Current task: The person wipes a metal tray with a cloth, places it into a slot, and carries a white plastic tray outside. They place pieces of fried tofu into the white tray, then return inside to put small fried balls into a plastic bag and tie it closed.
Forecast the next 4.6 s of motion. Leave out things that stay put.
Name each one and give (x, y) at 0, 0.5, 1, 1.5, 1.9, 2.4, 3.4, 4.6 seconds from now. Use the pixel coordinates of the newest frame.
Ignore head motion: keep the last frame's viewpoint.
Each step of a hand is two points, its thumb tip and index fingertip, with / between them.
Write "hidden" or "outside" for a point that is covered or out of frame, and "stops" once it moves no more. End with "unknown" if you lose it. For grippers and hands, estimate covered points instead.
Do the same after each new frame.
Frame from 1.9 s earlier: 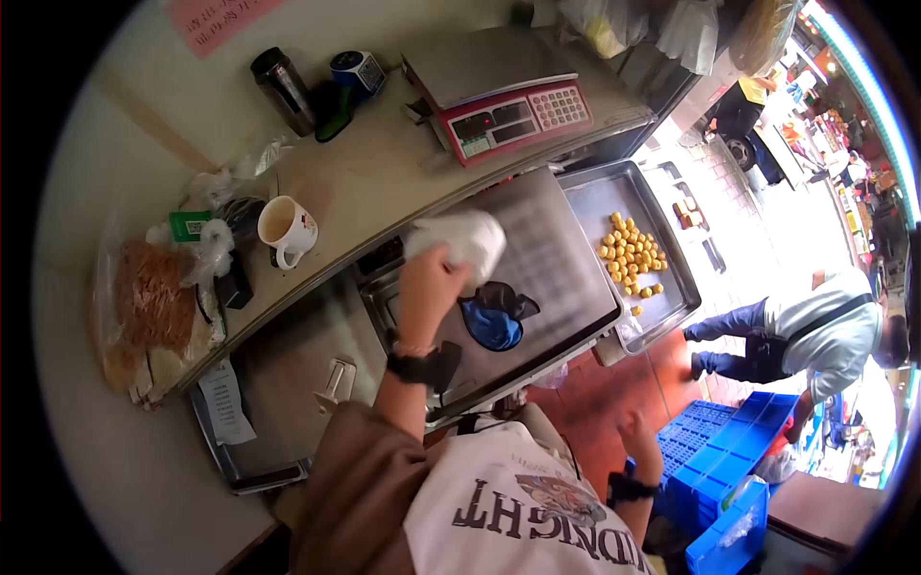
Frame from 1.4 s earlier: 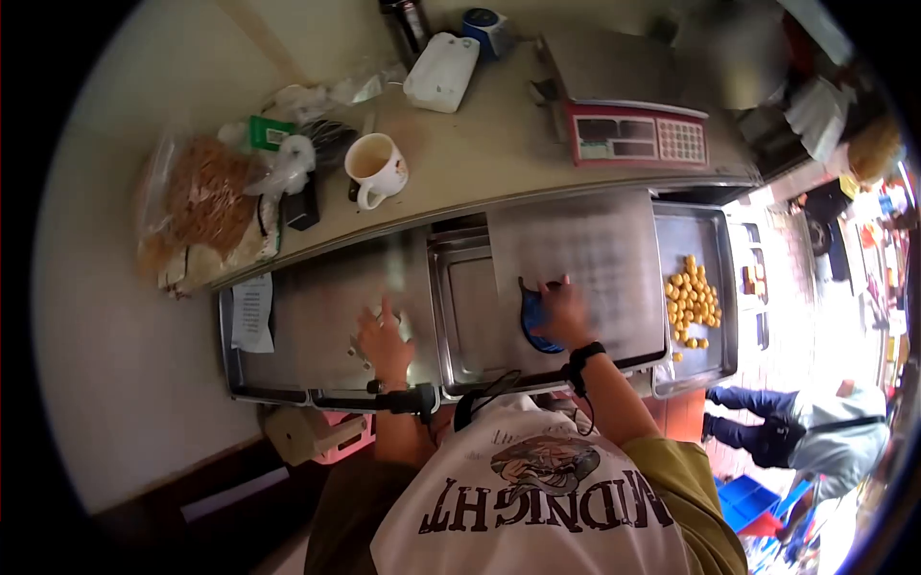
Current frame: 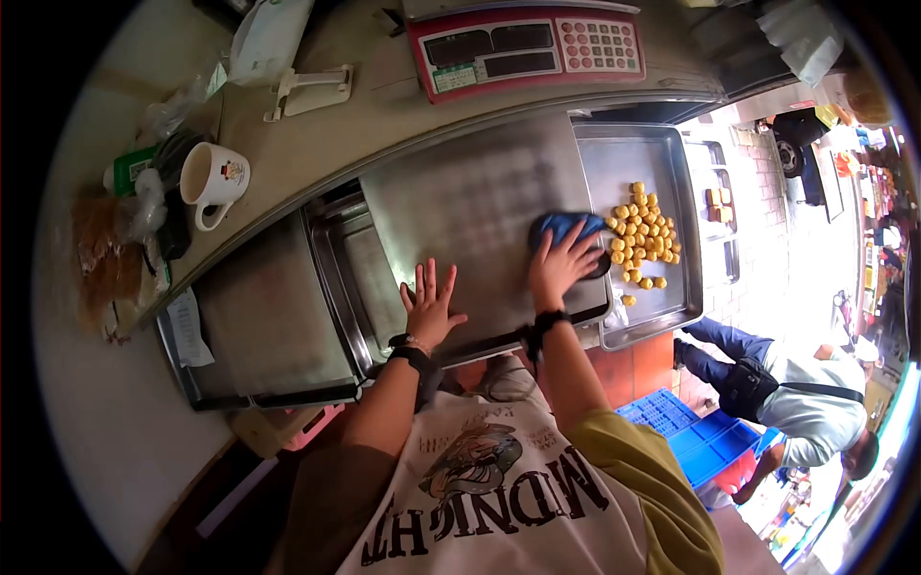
blue and black cloth: (566, 240) (407, 219) (372, 197) (426, 307) (425, 201) (577, 266) (516, 476) (237, 545)
flat square metal tray: (482, 230) (482, 230) (482, 230) (485, 232) (490, 233) (488, 233) (424, 363) outside
left hand: (463, 315)/(453, 264) (465, 315)/(448, 272) (462, 313)/(446, 270) (410, 314)/(392, 301) (411, 315)/(413, 307) (418, 308)/(416, 305) (349, 502)/(351, 496) outside
right hand: (548, 228)/(583, 218) (428, 240)/(403, 224) (386, 204)/(364, 185) (463, 314)/(435, 309) (442, 214)/(421, 194) (566, 264)/(576, 238) (562, 394)/(542, 393) (229, 509)/(236, 516)

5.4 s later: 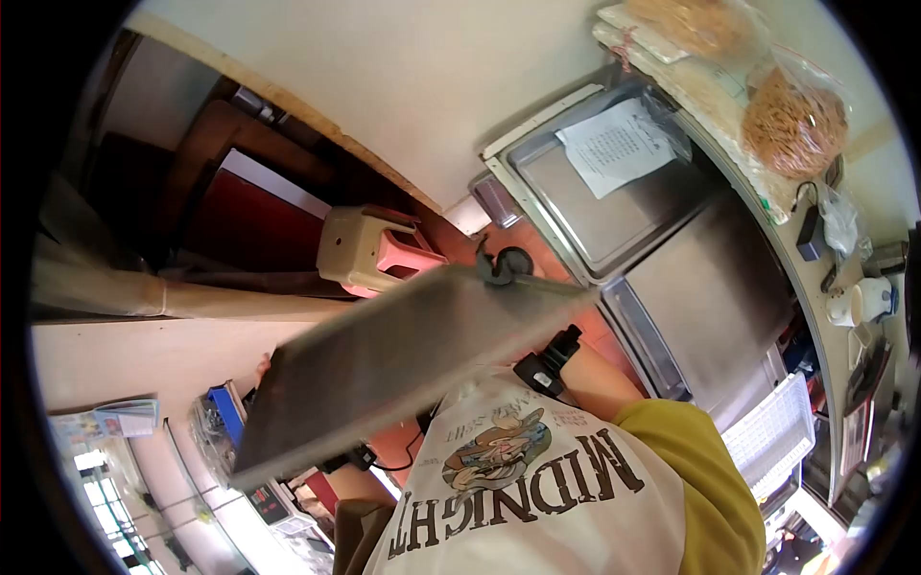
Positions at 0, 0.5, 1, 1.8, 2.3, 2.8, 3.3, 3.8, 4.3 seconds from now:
blue and black cloth: (504, 264) (468, 280) (512, 306) (549, 335) (549, 333) (535, 328) (524, 322) (521, 321) (522, 309)
flat square metal tray: (396, 367) (355, 280) (395, 265) (468, 239) (484, 206) (484, 194) (469, 226) (476, 236) (488, 209)
left hand: (259, 370)/(268, 354) (276, 293)/(276, 256) (360, 283)/(378, 276) (442, 274)/(452, 264) (470, 232)/(478, 224) (489, 203)/(489, 204) (442, 248)/(435, 242) (444, 263)/(434, 254) (472, 228)/(476, 234)
right hand: (506, 261)/(487, 248) (457, 287)/(468, 256) (511, 297)/(512, 283) (550, 326)/(556, 317) (552, 324)/(558, 316) (538, 321)/(546, 314) (528, 314)/(537, 310) (525, 314)/(534, 310) (529, 304)/(534, 297)

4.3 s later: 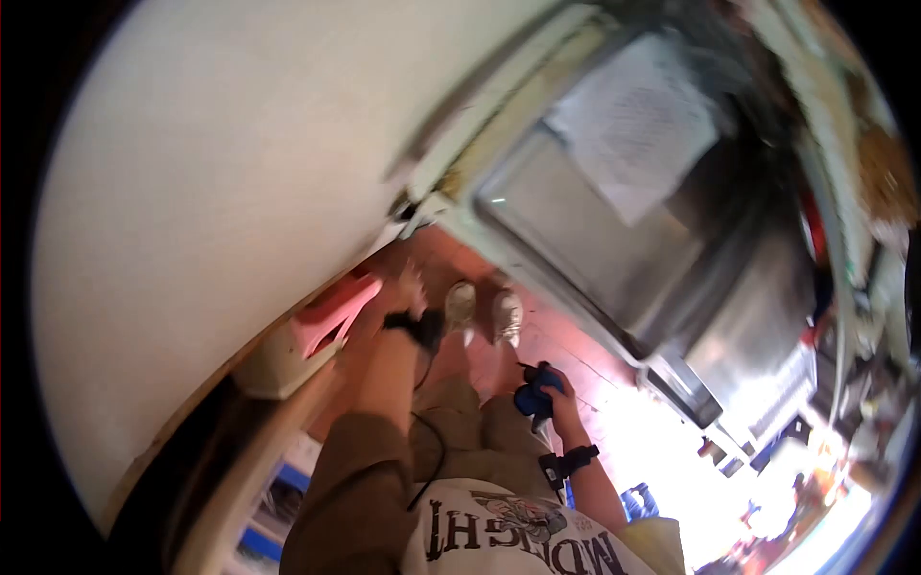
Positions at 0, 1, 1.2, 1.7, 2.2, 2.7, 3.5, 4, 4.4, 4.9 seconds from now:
blue and black cloth: (537, 391) (724, 345) (763, 382) (785, 261) (781, 296) (705, 353) (746, 423) (710, 501) (716, 518) (609, 496)
flat square metal tray: (748, 316) (732, 321) (734, 323) (731, 315) (731, 315) (731, 315) (730, 330) (714, 376) (547, 515) (450, 464)
left hand: (408, 260)/(415, 259) (718, 297)/(708, 290) (768, 347)/(773, 320) (743, 362)/(752, 332) (757, 359)/(767, 329) (727, 331)/(722, 318) (706, 373)/(693, 353) (574, 460)/(587, 439) (395, 544)/(418, 528) (324, 531)/(314, 472)
right hand: (545, 385)/(545, 366) (716, 365)/(724, 361) (753, 383)/(770, 375) (772, 275)/(786, 252) (793, 275)/(798, 267) (701, 380)/(701, 357) (766, 404)/(757, 410) (744, 488)/(736, 480) (729, 526)/(727, 509) (604, 506)/(601, 474)

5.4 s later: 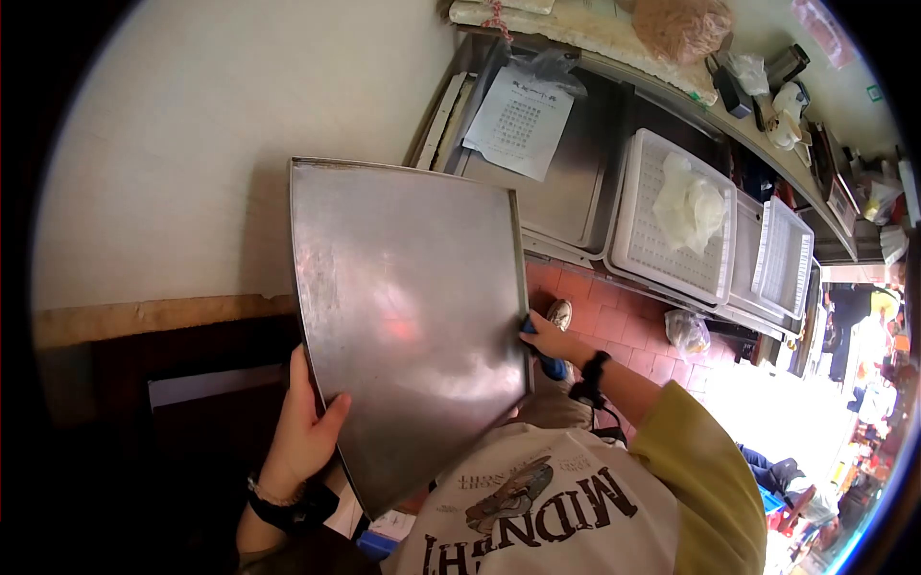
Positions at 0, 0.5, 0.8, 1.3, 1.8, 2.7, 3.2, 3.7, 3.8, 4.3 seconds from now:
blue and black cloth: (541, 349) (520, 361) (560, 328) (577, 331) (564, 318) (555, 315) (547, 317) (600, 334) (629, 356) (728, 360)
flat square metal tray: (410, 316) (435, 362) (434, 308) (427, 295) (422, 283) (429, 287) (434, 270) hidden hidden hidden
left hand: (352, 393)/(330, 340) (399, 417)/(389, 392) (412, 353)/(407, 336) (418, 281)/(416, 274) (421, 246)/(421, 242) (407, 326)/(403, 332) (421, 291)/(421, 293) (429, 310)/(437, 308) (440, 338)/(445, 341) (524, 296)/(522, 283)
right hand: (521, 334)/(517, 311) (503, 337)/(498, 337) (545, 311)/(534, 298) (570, 313)/(565, 306) (557, 305)/(552, 301) (550, 300)/(545, 296) (541, 301)/(535, 298) (592, 311)/(589, 304) (628, 326)/(622, 323) (759, 356)/(762, 342)

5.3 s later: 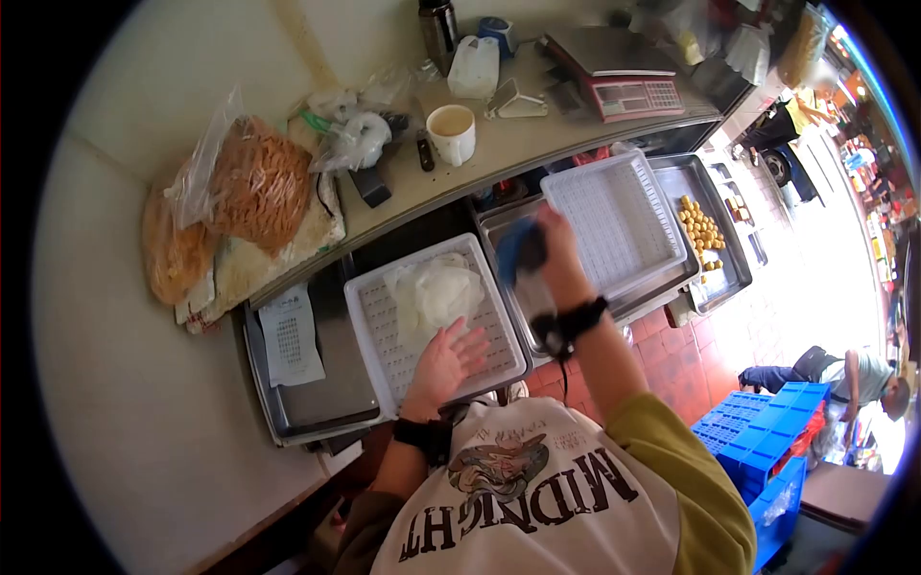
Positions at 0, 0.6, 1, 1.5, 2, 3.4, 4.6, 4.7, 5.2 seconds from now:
blue and black cloth: (521, 252) (501, 140) stops
white perforated plastic tray: (435, 323) (435, 323) (433, 326) (436, 324) (462, 308) (585, 251) (614, 259) stops
white perforated plastic tray: (614, 226) (612, 227) (581, 260) (629, 329) stops
crumpled white cloth: (435, 295) (435, 309) (431, 313) (431, 307) (444, 279) (573, 232) (607, 240) stops
left hand: (437, 324)/(468, 316) (440, 371)/(439, 352) (389, 384)/(372, 378) (388, 394)/(386, 387) (405, 394)/(400, 380) (553, 316)/(551, 313) (468, 530)/(467, 522) (466, 542)/(464, 536) (477, 532)/(476, 523)
right hand: (542, 210)/(535, 207) (585, 307)/(596, 287) (553, 328)/(561, 319) (504, 337)/(518, 327) (548, 309)/(548, 296) (656, 258)/(649, 256) (712, 375)/(710, 368) (718, 383)/(713, 374) (711, 370)/(705, 364)

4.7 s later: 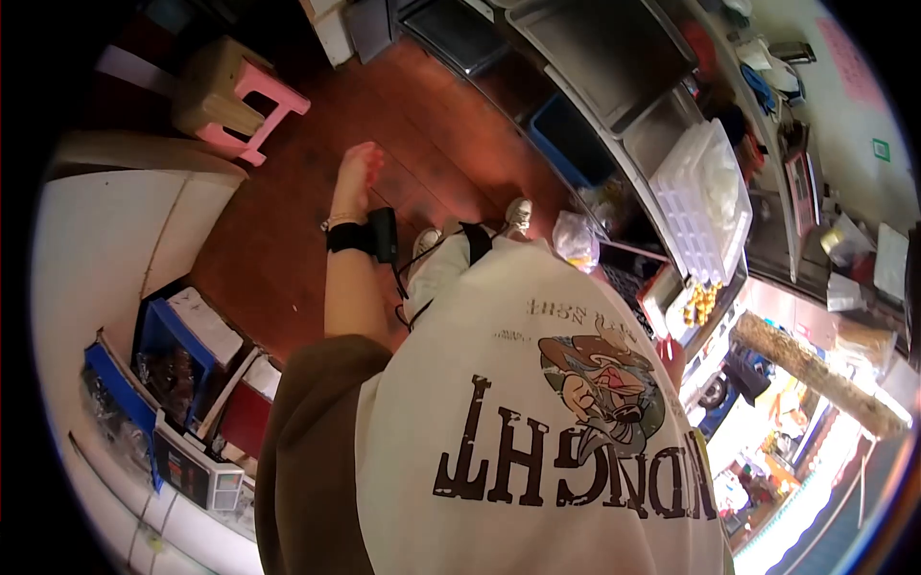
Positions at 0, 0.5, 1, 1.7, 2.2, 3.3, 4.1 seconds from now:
white perforated plastic tray: (708, 194) (708, 194) (708, 194) (701, 204) (689, 209) (685, 458) (710, 459)
crumpled white cloth: (721, 183) (721, 183) (721, 183) (718, 192) (709, 198) (693, 467) (716, 462)
left hand: (372, 141)/(376, 138) (414, 135)/(419, 135) (643, 118)/(616, 118) (675, 154)/(654, 157) (663, 151)/(652, 152) (704, 441)/(702, 435) (722, 444)/(721, 441)
right hand: (675, 342)/(675, 334) (678, 329)/(675, 322) (723, 303)/(711, 305) (713, 275)/(706, 264) (697, 281)/(686, 272) (646, 496)/(640, 483) (692, 482)/(689, 476)

